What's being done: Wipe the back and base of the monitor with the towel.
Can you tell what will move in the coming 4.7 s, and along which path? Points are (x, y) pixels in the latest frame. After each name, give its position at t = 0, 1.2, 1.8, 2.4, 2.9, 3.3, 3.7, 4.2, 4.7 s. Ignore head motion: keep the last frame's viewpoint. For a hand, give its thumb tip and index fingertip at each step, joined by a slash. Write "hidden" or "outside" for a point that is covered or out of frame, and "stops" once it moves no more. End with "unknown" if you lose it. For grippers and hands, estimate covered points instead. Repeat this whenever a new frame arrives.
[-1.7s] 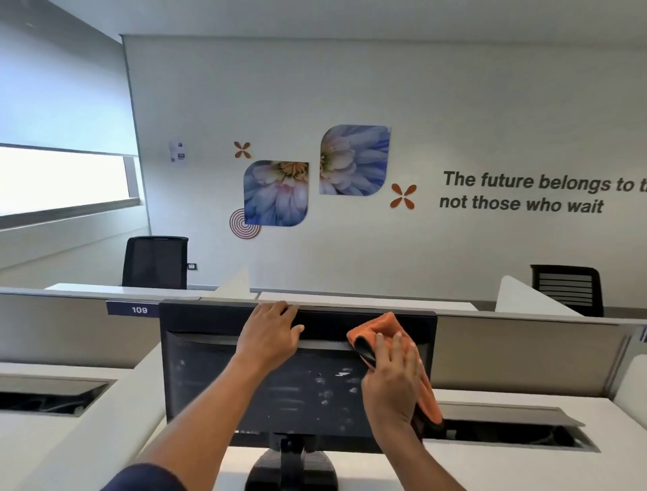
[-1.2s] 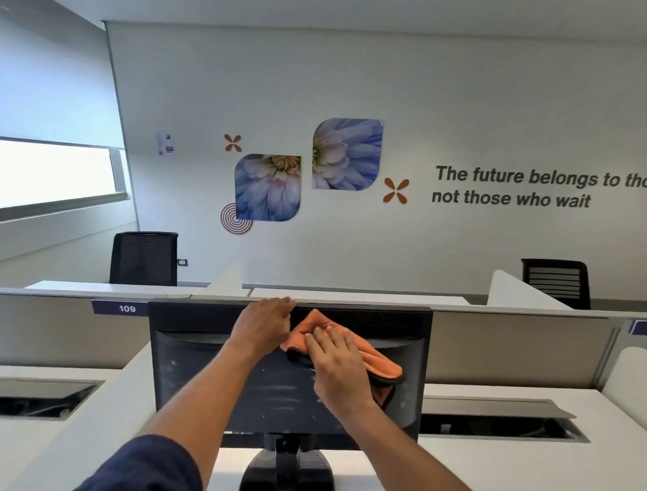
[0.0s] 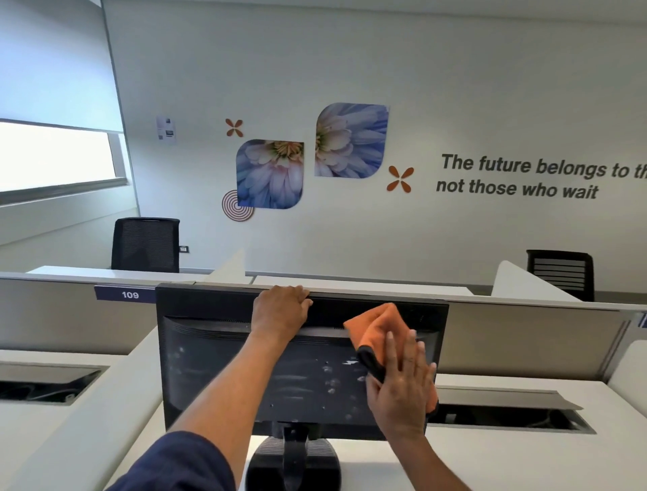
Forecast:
orange towel with black trim: (387, 346) (349, 321) (407, 323) (426, 322) (428, 374) (416, 412) (431, 342) (410, 415) (372, 364)
left hand: (309, 293)/(306, 284) (292, 298)/(303, 290) (307, 296)/(303, 296) (311, 295)/(309, 288) (308, 295)/(310, 291) stops
right hand: (366, 381)/(391, 334) (328, 325)/(313, 300) (386, 318)/(384, 287) (416, 331)/(429, 294) (424, 384)/(435, 348) (429, 391)/(433, 377) (427, 336)/(448, 311) (415, 410)/(431, 376) (351, 399)/(341, 351)

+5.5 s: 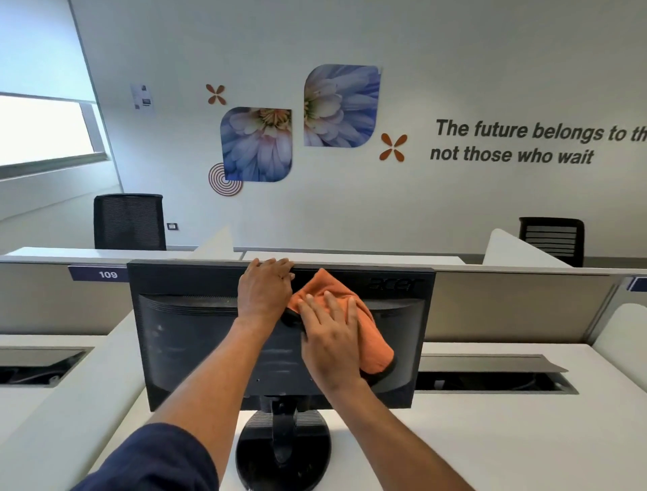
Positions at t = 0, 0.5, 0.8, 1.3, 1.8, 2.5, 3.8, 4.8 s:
orange towel with black trim: (344, 319) (416, 320) (369, 339) (387, 363) (325, 355) (387, 356) (393, 396) (317, 425)
right hand: (310, 326)/(301, 301) (394, 345)/(418, 298) (341, 363)/(353, 313) (350, 374)/(370, 345) (286, 372)/(294, 337) (363, 352)/(397, 342) (415, 374)/(422, 374) (305, 416)/(326, 398)

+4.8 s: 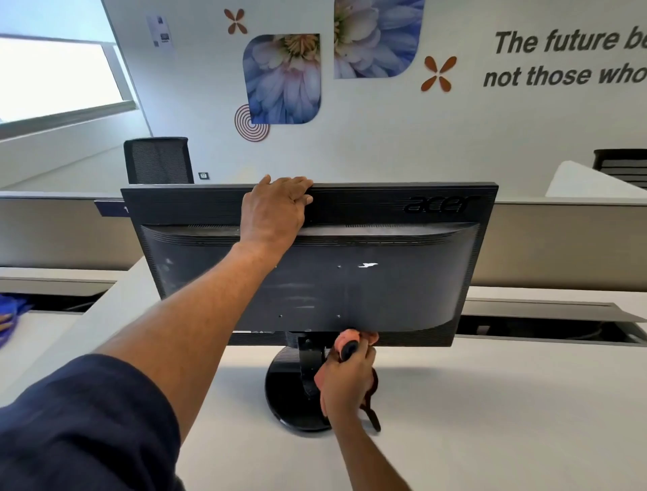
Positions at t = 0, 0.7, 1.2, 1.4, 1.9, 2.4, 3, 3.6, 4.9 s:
orange towel with black trim: (346, 362) (370, 360) (428, 357) (391, 362) (339, 364) (291, 297) (247, 296) (232, 271) (178, 208)
left hand: (306, 191)/(309, 177) (308, 190)/(310, 176) (305, 189)/(308, 176) (305, 190)/(309, 176) (310, 197)/(307, 173) (261, 212)/(293, 241) (201, 236)/(248, 253) (228, 266)/(222, 213) (199, 207)/(202, 150)
right hand: (334, 352)/(356, 336) (379, 353)/(378, 346) (442, 346)/(459, 353) (399, 347)/(408, 350) (353, 350)/(351, 339) (312, 282)/(312, 270) (271, 238)/(269, 228) (274, 247)/(271, 251) (359, 196)/(363, 183)

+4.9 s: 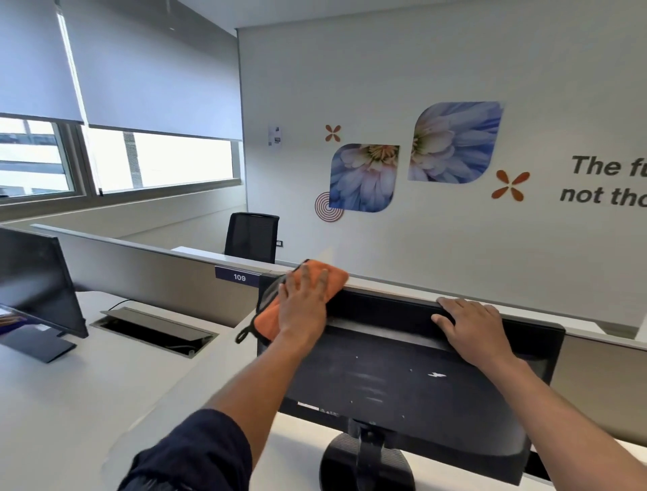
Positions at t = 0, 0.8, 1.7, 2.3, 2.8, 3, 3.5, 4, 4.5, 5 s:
orange towel with black trim: (298, 299) (363, 308) (373, 326) (279, 325) (384, 343) (358, 338) (267, 322) (277, 322) (273, 361) (274, 371)
left hand: (311, 300)/(323, 261) (375, 320)/(391, 281) (390, 344)/(419, 312) (295, 332)/(313, 300) (400, 362)/(419, 321) (365, 351)/(391, 315) (283, 334)/(272, 291) (292, 329)/(267, 291) (286, 359)/(258, 329) (292, 376)/(259, 338)

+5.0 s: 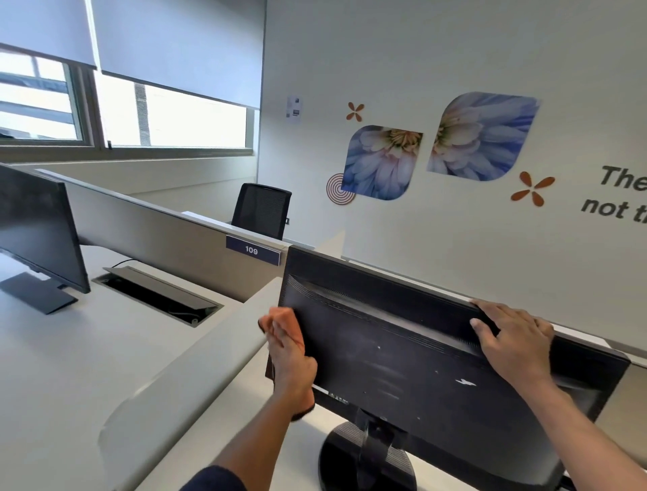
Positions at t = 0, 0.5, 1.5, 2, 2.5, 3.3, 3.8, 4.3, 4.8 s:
orange towel with black trim: (287, 354) (398, 381) (390, 412) (310, 391) (359, 469) (281, 413) (284, 379) (314, 426) (301, 430)
left hand: (305, 362)/(273, 317) (409, 417)/(436, 376) (409, 464)/(426, 401) (330, 405)/(302, 358) outside/(393, 470) (267, 417)/(261, 397) (303, 397)/(272, 356) (331, 434)/(320, 382) (317, 425)/(312, 389)

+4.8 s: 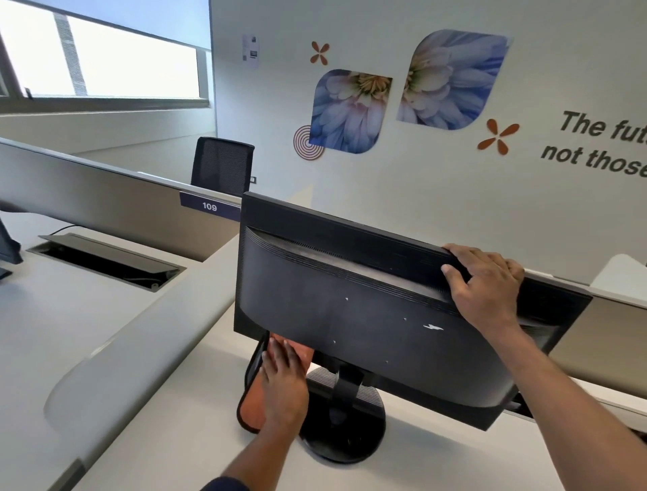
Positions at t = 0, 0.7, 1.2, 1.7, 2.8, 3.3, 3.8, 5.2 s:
orange towel with black trim: (273, 380) (306, 392) (290, 403) (343, 426) (351, 401) (352, 398) (354, 394) (383, 436)
left hand: (289, 374)/(282, 341) (324, 406)/(316, 357) (277, 391)/(309, 380) (324, 427)/(339, 405) (276, 472)/(272, 406) outside/(288, 415) outside/(287, 416) (312, 481)/(288, 415)
right hand: (447, 265)/(445, 248) (447, 266)/(445, 248) (411, 319)/(427, 292) (343, 408)/(343, 397) (356, 412)/(350, 378) (361, 418)/(352, 375) (362, 406)/(350, 369) (372, 440)/(368, 406)

